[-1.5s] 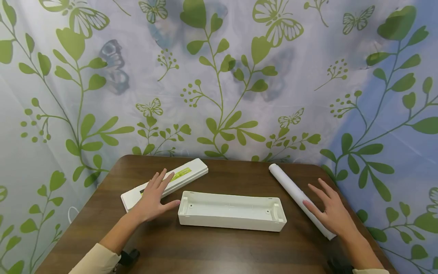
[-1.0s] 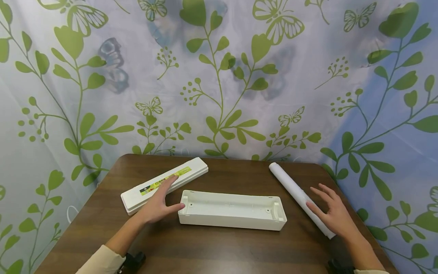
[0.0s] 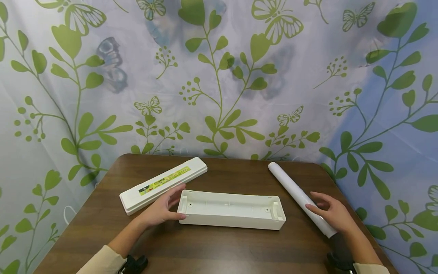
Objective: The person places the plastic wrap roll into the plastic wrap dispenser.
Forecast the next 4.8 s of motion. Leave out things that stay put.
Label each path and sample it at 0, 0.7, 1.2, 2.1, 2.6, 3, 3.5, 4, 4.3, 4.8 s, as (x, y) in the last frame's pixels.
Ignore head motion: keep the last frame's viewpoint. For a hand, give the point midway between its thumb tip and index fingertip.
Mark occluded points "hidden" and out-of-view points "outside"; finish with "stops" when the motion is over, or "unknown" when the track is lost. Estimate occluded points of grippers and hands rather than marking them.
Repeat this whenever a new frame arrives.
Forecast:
white plastic wrap roll: (299, 197) (299, 197) (299, 197) (299, 197) (297, 197) (296, 197) (294, 192) (288, 188) (284, 187) (277, 185)
right hand: (313, 200) (311, 204) (311, 205) (310, 206) (310, 207) (309, 207) (306, 202) (302, 197) (298, 196) (291, 195)

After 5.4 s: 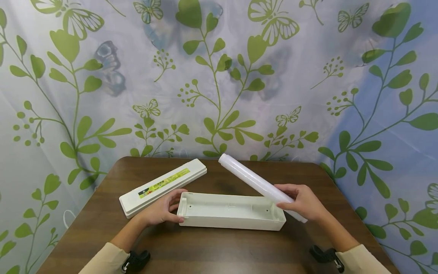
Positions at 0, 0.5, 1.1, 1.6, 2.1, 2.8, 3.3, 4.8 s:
white plastic wrap roll: (262, 187) (251, 187) (244, 188) (240, 191) (237, 194) (232, 201) (230, 204) (230, 207)
right hand: (278, 197) (270, 195) (264, 195) (261, 198) (259, 200) (255, 204) (253, 207) (251, 210)

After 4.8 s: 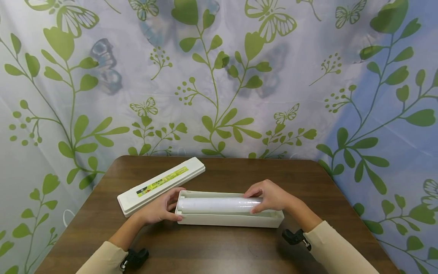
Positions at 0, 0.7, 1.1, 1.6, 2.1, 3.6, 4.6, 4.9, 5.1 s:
right hand: (249, 207) (250, 209) (250, 209) (254, 202) (259, 199) (284, 198) (283, 205) stops

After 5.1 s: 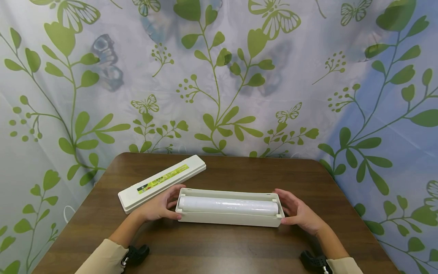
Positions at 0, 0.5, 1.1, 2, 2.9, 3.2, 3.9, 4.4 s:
left hand: (186, 202) (180, 201) (175, 200) (158, 195) (134, 195) (129, 195) (129, 197) (133, 197)

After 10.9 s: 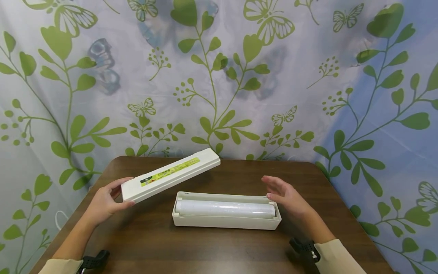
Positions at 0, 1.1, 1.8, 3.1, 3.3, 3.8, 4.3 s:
white dispenser lid with yellow-green label: (172, 175) (193, 183) (200, 189) (210, 191) (213, 191) (220, 191) (225, 196)
left hand: (137, 191) (152, 194) (158, 196) (168, 194) (172, 193) (178, 191) (183, 195)
right hand: (269, 187) (255, 175) (250, 180) (256, 189) (259, 190) (266, 191) (270, 197)

